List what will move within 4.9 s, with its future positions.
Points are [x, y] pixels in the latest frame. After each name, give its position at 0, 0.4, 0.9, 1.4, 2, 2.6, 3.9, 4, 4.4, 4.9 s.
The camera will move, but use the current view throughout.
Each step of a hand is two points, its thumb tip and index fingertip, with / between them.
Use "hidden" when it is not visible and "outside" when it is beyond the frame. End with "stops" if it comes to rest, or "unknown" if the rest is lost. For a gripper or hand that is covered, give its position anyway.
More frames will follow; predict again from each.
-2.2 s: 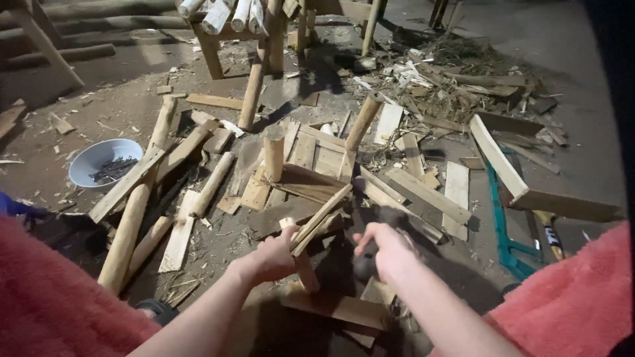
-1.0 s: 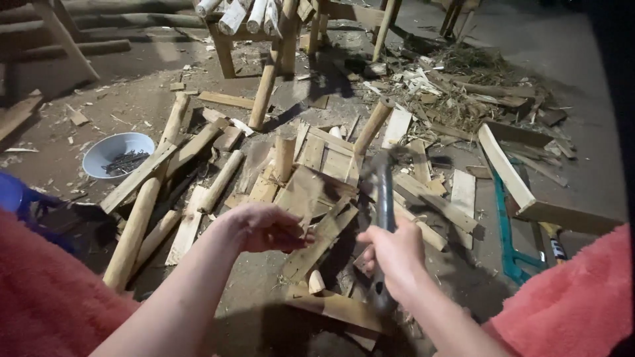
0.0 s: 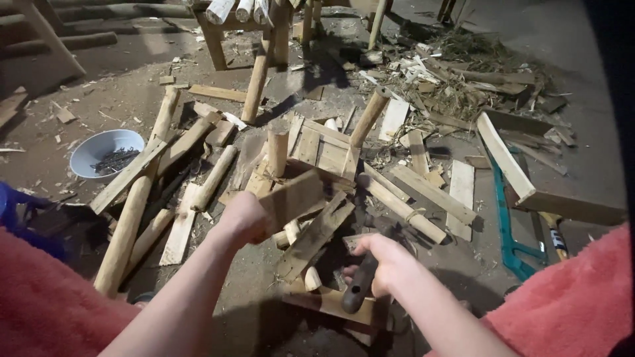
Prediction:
claw hammer with dark handle: [365, 273] [362, 273] [360, 267] [366, 257] [375, 175] [358, 193] [364, 299] stops
wide pale plank with nail holes: [288, 203] [285, 219] [285, 214] [269, 222] stops
weathered plank with nails: [316, 238] [316, 238] [316, 238] [317, 234] [312, 231] [312, 232] [326, 210] [325, 199] [351, 186] [323, 211]
short round wooden leg: [311, 276] [311, 276] [311, 276] [311, 276] [309, 268] hidden [360, 283] stops
short round wooden leg: hidden hidden hidden hidden hidden hidden [350, 214] [350, 214] [385, 202] [375, 196]
left hand: [259, 223]/[259, 222] [251, 232]/[257, 236] [273, 222]/[248, 225] [306, 268]/[305, 272] [297, 258]/[285, 259] [282, 244]/[284, 260] [297, 229]/[293, 225] [299, 224]/[292, 218] [321, 213]/[307, 211] [316, 176]/[324, 219]
right hand: [359, 254]/[358, 263] [355, 254]/[360, 264] [356, 250]/[356, 250] [360, 248]/[355, 255] [367, 219]/[386, 184] [360, 224]/[376, 185] [363, 238]/[389, 233] [360, 223]/[393, 222] [362, 215]/[371, 219] [363, 216]/[370, 217]

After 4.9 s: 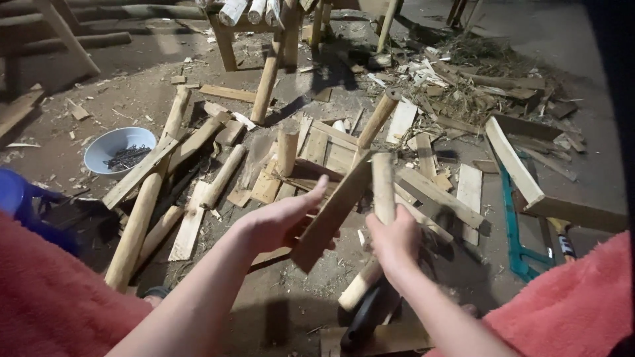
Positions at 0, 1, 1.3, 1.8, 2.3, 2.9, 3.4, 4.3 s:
weathered plank with nails: [333, 212] [316, 215] [293, 241] [313, 238] [319, 269] stops
short round wooden leg: [384, 198] [370, 204] [372, 212] [340, 223] [352, 281] stops
small slatted wooden stool: [323, 153] [323, 153] [323, 153] [323, 153] [323, 153] [340, 156] [338, 165] [335, 187]
narrow brown wooden slat: [317, 172] [317, 172] [317, 172] [317, 172] [317, 172] [317, 172] [358, 183] [353, 188]
short round wooden leg: [287, 152] [287, 152] [287, 152] [287, 152] [287, 152] [306, 152] [317, 180] [306, 185]
left hand: [327, 177]/[334, 220] [334, 197]/[337, 215] [309, 240]/[300, 251] [323, 223]/[319, 224] [308, 186]/[292, 169] [300, 131]/[298, 123] [327, 185]/[316, 182] [316, 156]/[298, 159]
right hand: [371, 218]/[378, 219] [366, 199]/[356, 202] [364, 205]/[353, 209] [348, 221]/[347, 230] [336, 256]/[338, 253] [374, 278]/[368, 274] [384, 279]/[398, 273] [366, 270]/[405, 266]

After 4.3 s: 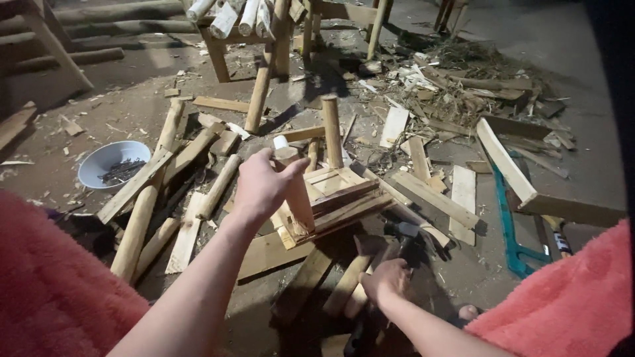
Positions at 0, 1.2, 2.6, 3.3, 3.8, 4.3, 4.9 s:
claw hammer with dark handle: [383, 286] [390, 294] [369, 160] [313, 237] [360, 166] [373, 225] [354, 238]
small slatted wooden stool: [325, 194] [326, 195] [319, 194] [312, 195] [325, 181] [331, 199] [316, 201]
narrow brown wooden slat: [342, 195] [340, 198] [327, 198] [334, 186] [335, 171] [338, 211] [331, 220]
short round wooden leg: [297, 193] [294, 191] [289, 185] [274, 184] [285, 179] [303, 203] [291, 223]
left hand: [306, 165]/[288, 167] [304, 159]/[283, 156] [287, 135]/[281, 146] [271, 142]/[276, 147] [256, 131]/[262, 144] [328, 173]/[307, 182] [293, 185]/[291, 221]
right hand: [363, 275]/[400, 269] [380, 273]/[388, 277] [363, 186]/[370, 179] [334, 251]/[338, 247] [356, 197]/[365, 201] [365, 243]/[363, 247] [349, 251]/[352, 259]

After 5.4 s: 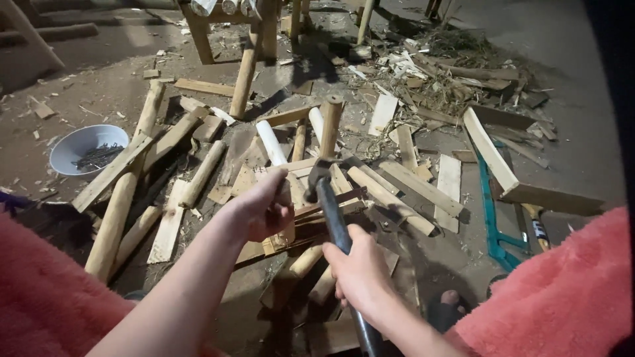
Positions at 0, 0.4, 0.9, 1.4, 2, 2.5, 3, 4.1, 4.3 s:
claw hammer with dark handle: [338, 236] [389, 231] [375, 246] [386, 254] [389, 255] [386, 254] [383, 256] [376, 255] [373, 254]
small slatted wooden stool: [303, 188] [314, 189] [314, 185] [314, 184] [316, 185] [323, 187] stops
narrow brown wooden slat: [316, 208] [316, 208] [348, 200] [360, 195] [362, 192] [362, 188] [359, 190] [319, 174] [314, 175]
short round wooden leg: [282, 208] [295, 213] stops
left hand: [283, 174]/[277, 193] [290, 190]/[281, 171] [334, 219]/[329, 206] [341, 203]/[341, 206] [342, 198]/[336, 201] [377, 175]/[368, 176] [335, 152]/[323, 189] [311, 146]/[311, 160] [296, 143]/[296, 133]
right hand: [330, 247]/[333, 246] [377, 225]/[381, 226] [363, 238]/[364, 243] [374, 246]/[372, 255] [378, 252]/[378, 261] [375, 251]/[373, 261] [373, 253]/[371, 260] [364, 256]/[362, 265] [361, 263]/[359, 267]

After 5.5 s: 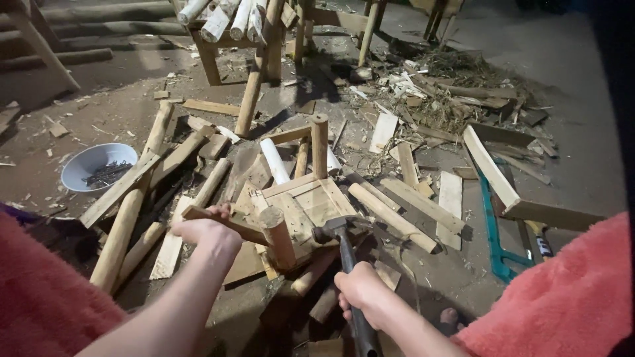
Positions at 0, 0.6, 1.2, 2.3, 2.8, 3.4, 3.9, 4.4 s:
claw hammer with dark handle: [350, 273] [349, 271] [349, 271] [348, 272] [333, 197] [338, 254] [337, 243] [356, 228]
small slatted wooden stool: [304, 210] [304, 210] [304, 210] [304, 210] [296, 210] [295, 201] stops
narrow brown wooden slat: [228, 225] [238, 217] [233, 243] [238, 251] [259, 252] [256, 240] [261, 238] [276, 215]
short round wooden leg: [279, 238] [279, 238] [279, 238] [279, 238] [295, 241] [293, 229] [298, 226] [313, 185]
left hand: [177, 221]/[197, 209] [253, 190]/[253, 212] [250, 240]/[227, 268] [234, 256]/[225, 270] [253, 257]/[237, 272] [249, 242]/[233, 259] [250, 241]/[241, 255] [263, 218]/[252, 243]
right hand: [343, 281]/[341, 293] [343, 286]/[340, 295] [343, 284]/[340, 294] [338, 287]/[336, 297] [330, 233]/[338, 217] [348, 283]/[349, 271] [345, 264]/[356, 241] [347, 241]/[351, 240]

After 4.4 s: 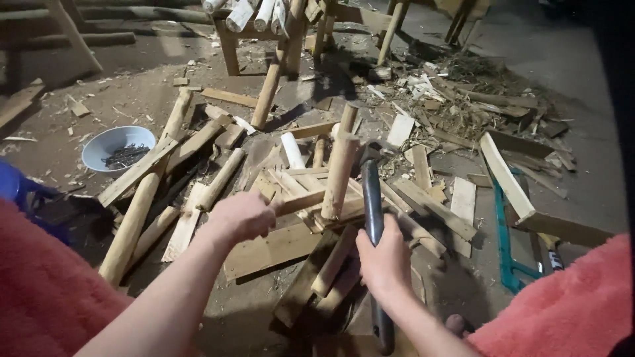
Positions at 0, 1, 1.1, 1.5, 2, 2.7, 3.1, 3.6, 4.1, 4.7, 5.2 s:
claw hammer with dark handle: [374, 223] [418, 188] [403, 196] [373, 256] [385, 241] [373, 262] [368, 261] [369, 240] [401, 197] [370, 248] [368, 247]
small slatted wooden stool: [316, 188] [325, 199] [323, 197] [318, 201] [326, 199] [328, 207] stops
narrow brown wooden slat: [295, 204] [299, 229] [299, 226] [298, 234] [305, 233] [276, 221] [300, 226] [306, 212] [321, 220] [303, 226] [301, 228]
short round wooden leg: [338, 177] [336, 207] [337, 204] [332, 213] [338, 214] [286, 197] [337, 210] [346, 200] [365, 211] [364, 214] [350, 216]
left hand: [282, 207]/[269, 230] [298, 230]/[267, 254] [300, 226]/[266, 252] [312, 234]/[267, 255] [305, 231]/[275, 255] [267, 220]/[273, 248] [283, 229]/[274, 248] [288, 228]/[272, 230] [291, 242]/[286, 229] [269, 237]/[265, 244] [274, 244]/[265, 253]
right hand: [364, 235]/[368, 235] [392, 208]/[405, 215] [383, 224]/[396, 222] [373, 278]/[380, 277] [376, 254]/[381, 257] [368, 272]/[372, 273] [369, 281]/[364, 276] [361, 254]/[361, 251] [379, 218]/[384, 217] [370, 253]/[374, 251] [365, 260]/[368, 260]

